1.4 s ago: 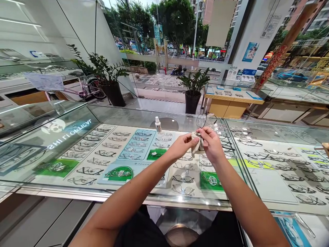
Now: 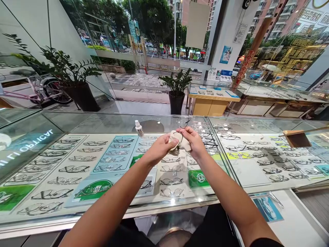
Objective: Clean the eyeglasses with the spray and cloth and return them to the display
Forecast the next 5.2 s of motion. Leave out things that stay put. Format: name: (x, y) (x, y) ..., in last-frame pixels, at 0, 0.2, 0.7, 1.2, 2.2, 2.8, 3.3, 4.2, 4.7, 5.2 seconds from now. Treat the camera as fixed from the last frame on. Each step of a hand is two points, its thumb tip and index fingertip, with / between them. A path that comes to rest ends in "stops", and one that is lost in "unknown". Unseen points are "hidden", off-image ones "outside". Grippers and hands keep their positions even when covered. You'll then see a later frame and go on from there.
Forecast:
black-framed eyeglasses: (181, 130) (179, 130) (179, 131) (179, 131) (180, 131) (178, 134) (173, 140) (167, 143) (171, 140) (178, 142)
beige cleaning cloth: (178, 141) (174, 140) (172, 140) (174, 143) (177, 142) (167, 138) (168, 140) (170, 137) (169, 136) (160, 148)
left hand: (181, 141)/(182, 138) (179, 135)/(180, 133) (179, 140)/(180, 135) (177, 141)/(179, 135) (177, 143)/(180, 137) (164, 128)/(168, 135) (169, 133)/(172, 138) (164, 127)/(168, 136) (166, 128)/(169, 135) (160, 132)/(165, 140)
right hand: (181, 131)/(182, 133) (178, 132)/(178, 134) (179, 132)/(179, 134) (179, 132)/(179, 134) (180, 132)/(181, 133) (182, 132)/(181, 134) (173, 141)/(172, 144) (168, 145)/(168, 145) (170, 142)/(169, 143) (174, 148)/(178, 151)

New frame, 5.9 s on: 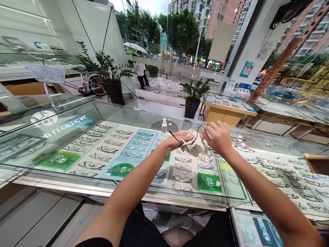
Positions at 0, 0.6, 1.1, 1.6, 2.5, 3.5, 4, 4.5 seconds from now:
black-framed eyeglasses: (193, 137) (196, 138) (195, 141) (194, 142) (197, 140) (199, 140) stops
beige cleaning cloth: (194, 143) (195, 144) (196, 145) (195, 148) (191, 138) (194, 137) (195, 136) (188, 138)
right hand: (203, 131)/(204, 133) (199, 133)/(199, 135) (200, 133)/(198, 135) (200, 133)/(198, 135) (197, 138)/(197, 141) (198, 137)/(197, 140) stops

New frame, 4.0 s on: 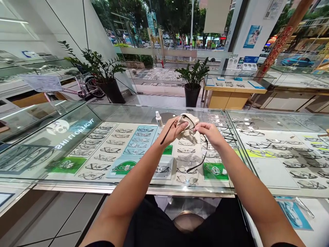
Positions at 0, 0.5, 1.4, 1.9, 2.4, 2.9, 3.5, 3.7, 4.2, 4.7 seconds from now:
black-framed eyeglasses: (196, 130) (196, 130) (210, 123) (205, 116) (205, 107) (218, 51) (209, 58) (218, 57) outside hidden
beige cleaning cloth: (188, 128) (181, 131) (172, 136) stops
right hand: (193, 129)/(193, 132) (195, 127)/(194, 130) (212, 114)/(210, 114) (209, 115)/(206, 113) (227, 119)/(224, 112) (256, 61)/(258, 49) (246, 62)/(247, 50) (255, 60)/(256, 47) (288, 48)/outside unknown

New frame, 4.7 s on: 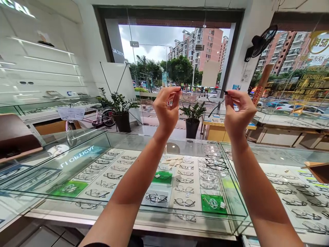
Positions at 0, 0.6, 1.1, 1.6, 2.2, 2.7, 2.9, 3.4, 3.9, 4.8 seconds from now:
black-framed eyeglasses: (203, 94) (205, 95) (198, 106) (196, 117) (196, 116) (195, 115) (194, 116) stops
left hand: (180, 93)/(182, 89) (181, 95)/(184, 92) (180, 107)/(180, 103) (179, 119)/(181, 114) (180, 121)/(182, 115) (180, 122)/(182, 114) (180, 122)/(180, 113) (183, 122)/(180, 114) stops
right hand: (228, 98)/(226, 92) (227, 97)/(226, 94) (218, 109)/(217, 106) (215, 118)/(214, 115) (212, 120)/(212, 117) (211, 121)/(211, 114) (209, 122)/(209, 114) (207, 122)/(206, 114) (199, 123)/(205, 115) (200, 123)/(206, 116)

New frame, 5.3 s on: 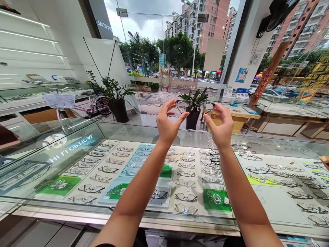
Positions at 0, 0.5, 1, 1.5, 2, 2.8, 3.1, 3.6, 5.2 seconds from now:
black-framed eyeglasses: (195, 106) (198, 110) (198, 111) (200, 117) (204, 126) (217, 138) (215, 137) (225, 133) (249, 154)
left hand: (189, 114)/(176, 100) (192, 117)/(182, 102) (192, 118)/(183, 103) (199, 126)/(194, 110) (199, 128)/(196, 107) (220, 141)/(217, 144) (214, 141)/(212, 143) (218, 132)/(218, 132) (249, 152)/(251, 149)
right hand: (206, 115)/(214, 103) (220, 111)/(217, 108) (218, 110)/(216, 109) (209, 120)/(208, 120) (206, 127)/(205, 129) (220, 142)/(216, 140) (216, 143)/(215, 143) (213, 144)/(218, 154) unknown

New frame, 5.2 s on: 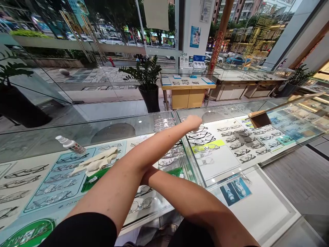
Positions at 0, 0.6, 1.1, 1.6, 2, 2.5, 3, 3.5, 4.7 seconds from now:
black-framed eyeglasses: (196, 131) (198, 128) (183, 128) hidden hidden hidden hidden hidden hidden
thin-framed eyeglasses: hidden hidden (143, 133) (111, 143) (118, 146) (122, 147) (122, 146) (124, 148) (124, 145)
left hand: (196, 129)/(198, 126) (198, 126)/(199, 126) (144, 118)/(145, 121) (107, 142)/(113, 142) (115, 147)/(120, 146) (118, 148)/(122, 147) (119, 149)/(124, 146) (120, 150)/(124, 148) (99, 142)/(107, 141)

